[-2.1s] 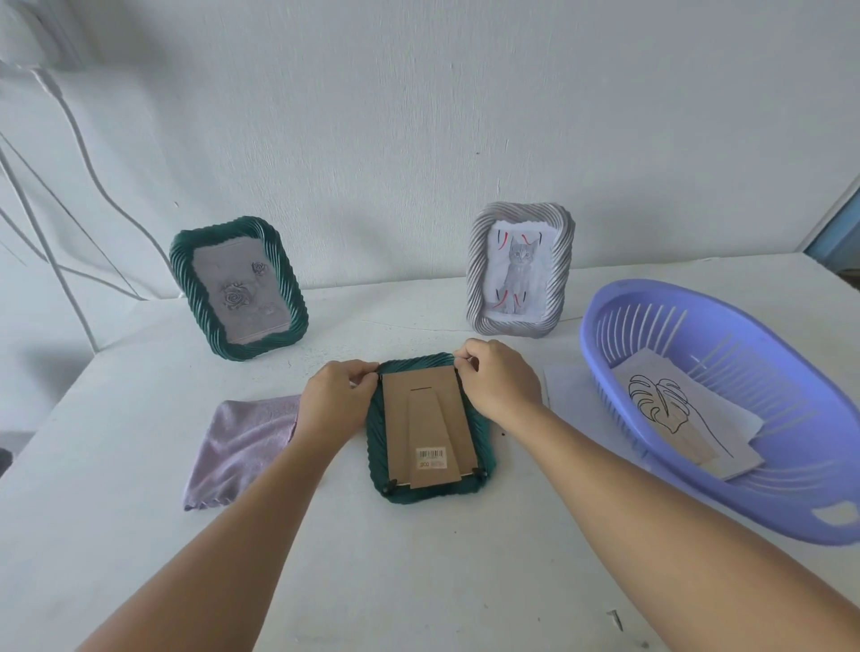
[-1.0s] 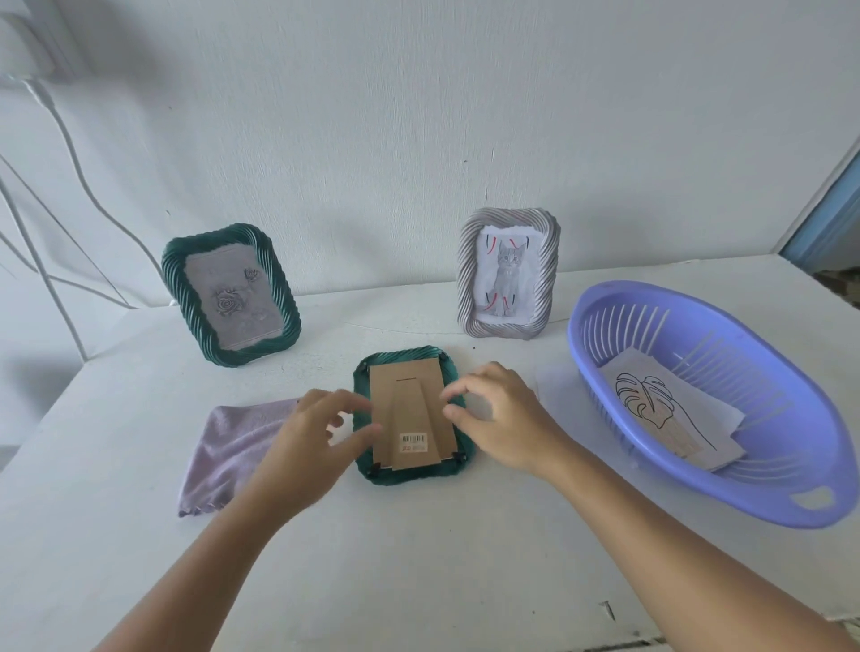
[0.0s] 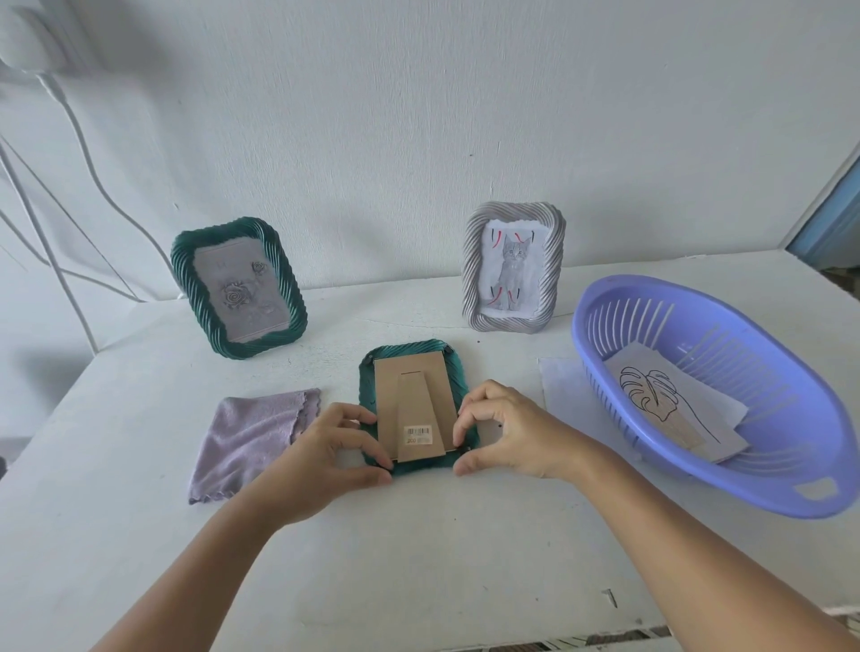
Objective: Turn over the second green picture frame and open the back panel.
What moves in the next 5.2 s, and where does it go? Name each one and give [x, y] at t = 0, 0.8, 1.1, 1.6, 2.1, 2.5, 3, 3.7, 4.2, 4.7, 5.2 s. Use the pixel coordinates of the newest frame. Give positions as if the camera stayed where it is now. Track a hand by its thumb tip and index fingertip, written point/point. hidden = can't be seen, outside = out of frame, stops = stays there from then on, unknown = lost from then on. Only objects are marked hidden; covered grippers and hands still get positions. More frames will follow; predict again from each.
green woven picture frame: [417, 406] [419, 406] [419, 407] [439, 405] stops
brown cardboard back panel: [415, 405] [417, 405] [418, 405] [438, 403] [430, 405] [428, 403] [436, 392] [398, 380] [342, 402] [323, 413] [324, 416]
left hand: [390, 480]/[390, 469] [367, 397]/[353, 357] [366, 394]/[361, 371] [387, 391]/[384, 360] [387, 393]/[385, 360] [387, 394]/[390, 365] [386, 362]/[366, 325] [363, 377]/[353, 334] [313, 410]/[299, 357] [292, 419]/[290, 398] [287, 415]/[293, 395]
right hand: [451, 471]/[452, 443] [458, 382]/[462, 345] [459, 384]/[461, 352] [481, 376]/[480, 347] [409, 400]/[438, 364] [415, 396]/[442, 389] [418, 381]/[443, 347] [426, 362]/[433, 318] [363, 393]/[373, 340] [344, 413]/[350, 387] [348, 408]/[349, 381]

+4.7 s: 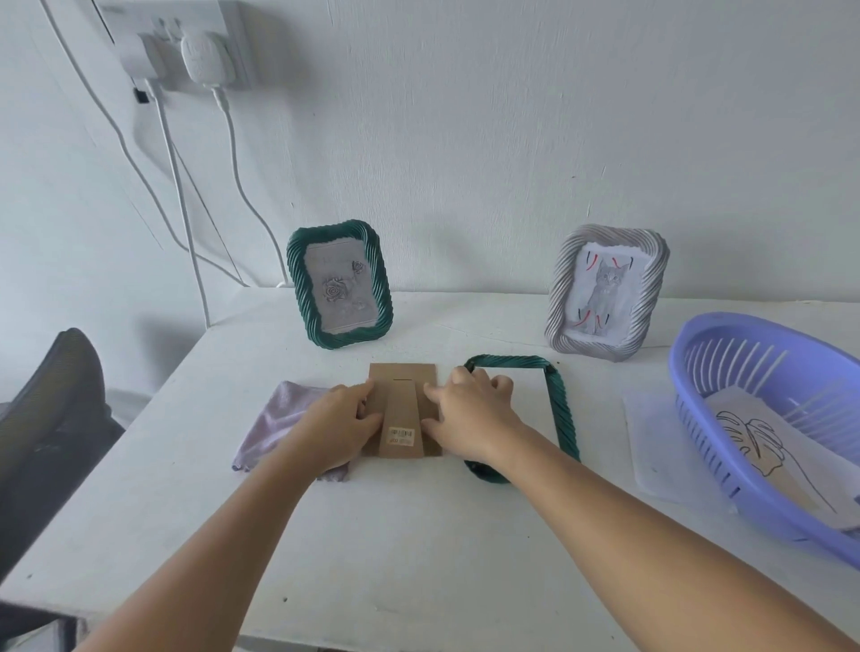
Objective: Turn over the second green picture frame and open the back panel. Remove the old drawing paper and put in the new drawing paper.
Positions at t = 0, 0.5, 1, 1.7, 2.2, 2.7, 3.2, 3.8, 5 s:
white drawing paper: [527, 403] [527, 403] [527, 403] [533, 418] [535, 384] [546, 390] [627, 412] [669, 438] [642, 463]
leaf drawing paper: [773, 454] [773, 454] [773, 454] [773, 454] [773, 454] [773, 454] [773, 454] [773, 454] [741, 449]
left hand: [374, 412]/[372, 391] [371, 407]/[376, 389] [470, 395]/[462, 363] [470, 403]/[466, 369] [504, 366]/[468, 322] [523, 377]/[493, 312] [607, 399]/[578, 335] [652, 422]/[612, 359] [717, 416]/[655, 348]
right hand: [423, 414]/[429, 389] [429, 409]/[429, 384] [529, 401]/[544, 385] [535, 412]/[545, 363] [544, 382]/[551, 338] [584, 376]/[593, 320] [691, 413]/[716, 350] [693, 405]/[741, 343] [756, 458]/[777, 400]

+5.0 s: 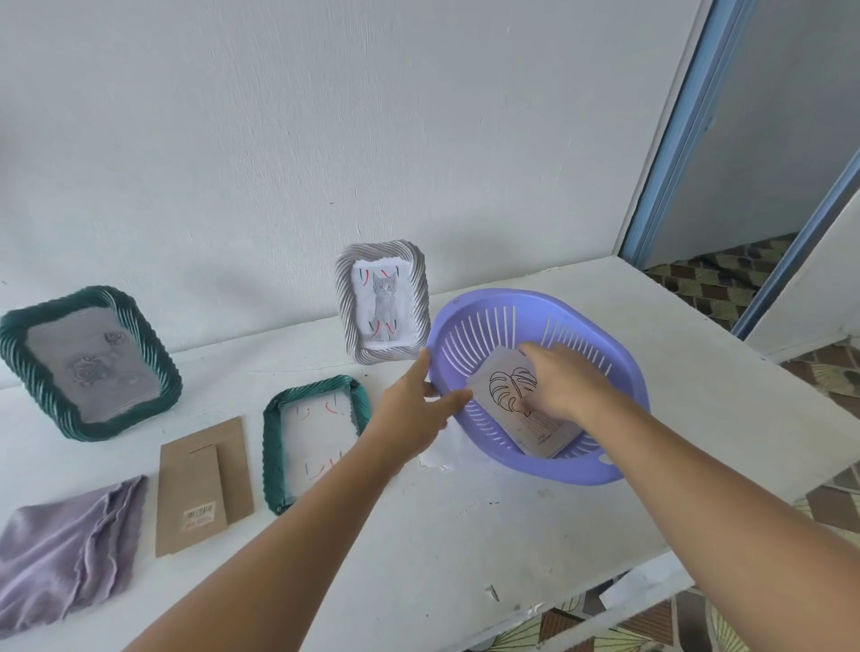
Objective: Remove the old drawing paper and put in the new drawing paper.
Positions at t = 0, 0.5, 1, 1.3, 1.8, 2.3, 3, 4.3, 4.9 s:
leaf drawing paper: [524, 401] [527, 403] [514, 356] [437, 331] [298, 396] [269, 425] [284, 437] [292, 443] [289, 445]
left hand: [471, 387]/[425, 342] [475, 387]/[428, 339] [473, 361]/[424, 315] [407, 289]/[388, 276] [279, 356]/[269, 335] [275, 402]/[246, 354] [290, 434]/[288, 397] [302, 442]/[295, 419] [235, 439]/[217, 407]
right hand: [519, 408]/[525, 356] [543, 374]/[529, 338] [530, 328]/[534, 275] [441, 312]/[460, 236] [334, 375]/[326, 318] [333, 394]/[309, 368] [335, 416]/[319, 382] [341, 430]/[335, 408] [344, 428]/[332, 412]

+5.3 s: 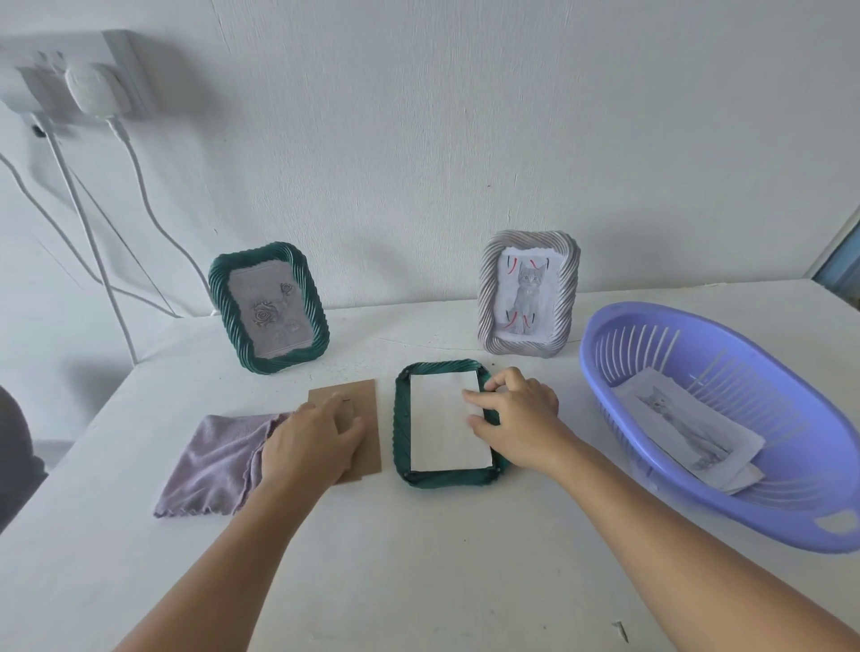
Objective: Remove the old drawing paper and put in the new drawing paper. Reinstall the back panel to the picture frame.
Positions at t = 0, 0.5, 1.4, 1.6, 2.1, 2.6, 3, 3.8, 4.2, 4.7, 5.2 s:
brown cardboard back panel: [343, 430] [361, 383] [442, 384] [445, 394] [447, 412] [448, 415] stops
leaf drawing paper: [449, 421] [457, 436] [457, 436] [457, 436] hidden hidden hidden hidden hidden hidden hidden
left hand: [357, 415]/[345, 393] [370, 370]/[355, 336] [411, 382]/[394, 331] [417, 394]/[398, 346] [424, 408]/[407, 360] [425, 411]/[411, 366] [425, 415]/[414, 382] [416, 393]/[415, 381] [418, 395]/[406, 368] [418, 397]/[402, 371] [418, 397]/[412, 374]
right hand: [470, 411]/[460, 391] [446, 368]/[446, 325] [468, 387]/[480, 328] [471, 394]/[480, 340] [471, 409]/[478, 357] [471, 415]/[480, 364] [471, 422]/[479, 377] [475, 394]/[482, 372] [475, 395]/[481, 364] stops

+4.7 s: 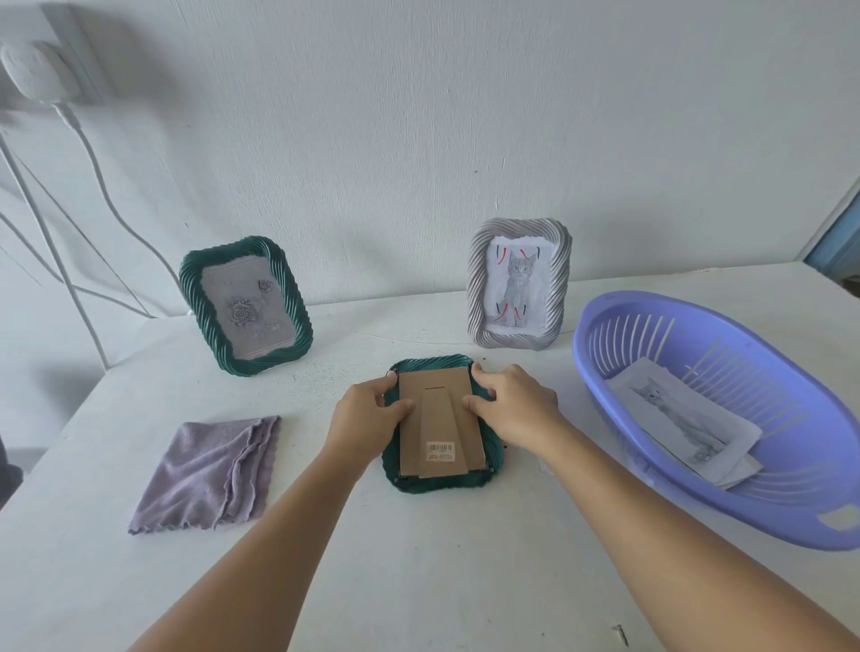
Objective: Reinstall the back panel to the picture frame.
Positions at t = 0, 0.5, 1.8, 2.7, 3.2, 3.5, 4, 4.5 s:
left hand: [407, 395]/[390, 368] [407, 395]/[400, 371] [407, 394]/[393, 368] [406, 450]/[410, 412] [409, 480]/[414, 448] [409, 480]/[413, 453] [410, 451]/[418, 438] [437, 450]/[431, 400]
right hand: [465, 391]/[471, 360] [466, 391]/[470, 360] [465, 390]/[473, 355] [429, 439]/[430, 398] [428, 444]/[428, 403] [428, 445]/[428, 404] [430, 445]/[429, 405] [461, 464]/[443, 424]

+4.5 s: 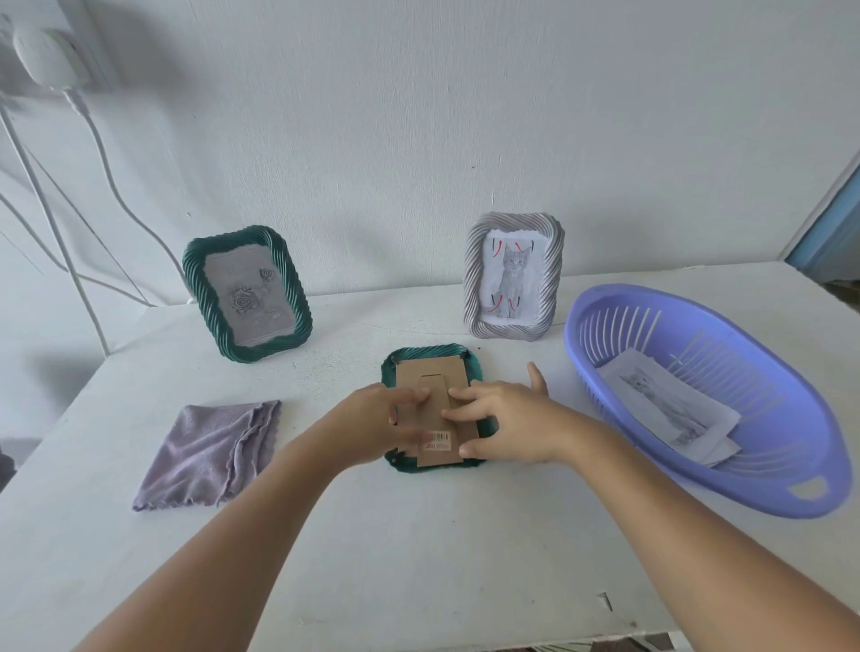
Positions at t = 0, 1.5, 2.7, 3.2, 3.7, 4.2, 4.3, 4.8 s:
green woven picture frame: [437, 407] [437, 407] [389, 323] [406, 384] [405, 399] [405, 413] [404, 420] [406, 421]
brown cardboard back panel: [435, 409] [437, 407] [383, 329] hidden hidden hidden hidden hidden
leaf drawing paper: hidden hidden hidden [406, 380] [405, 395] [405, 408] [404, 415] [405, 416]
left hand: [433, 433]/[427, 386] [419, 407]/[366, 358] [387, 293]/[351, 266] [348, 344]/[323, 291] [370, 376]/[347, 321] [373, 388]/[351, 353] [372, 393]/[354, 362] [248, 393]/[238, 357]
right hand: [457, 446]/[439, 409] [475, 398]/[483, 369] [413, 359]/[418, 283] [427, 336]/[451, 285] [426, 362]/[433, 309] [422, 377]/[434, 334] [421, 385]/[432, 343] [422, 386]/[433, 344]

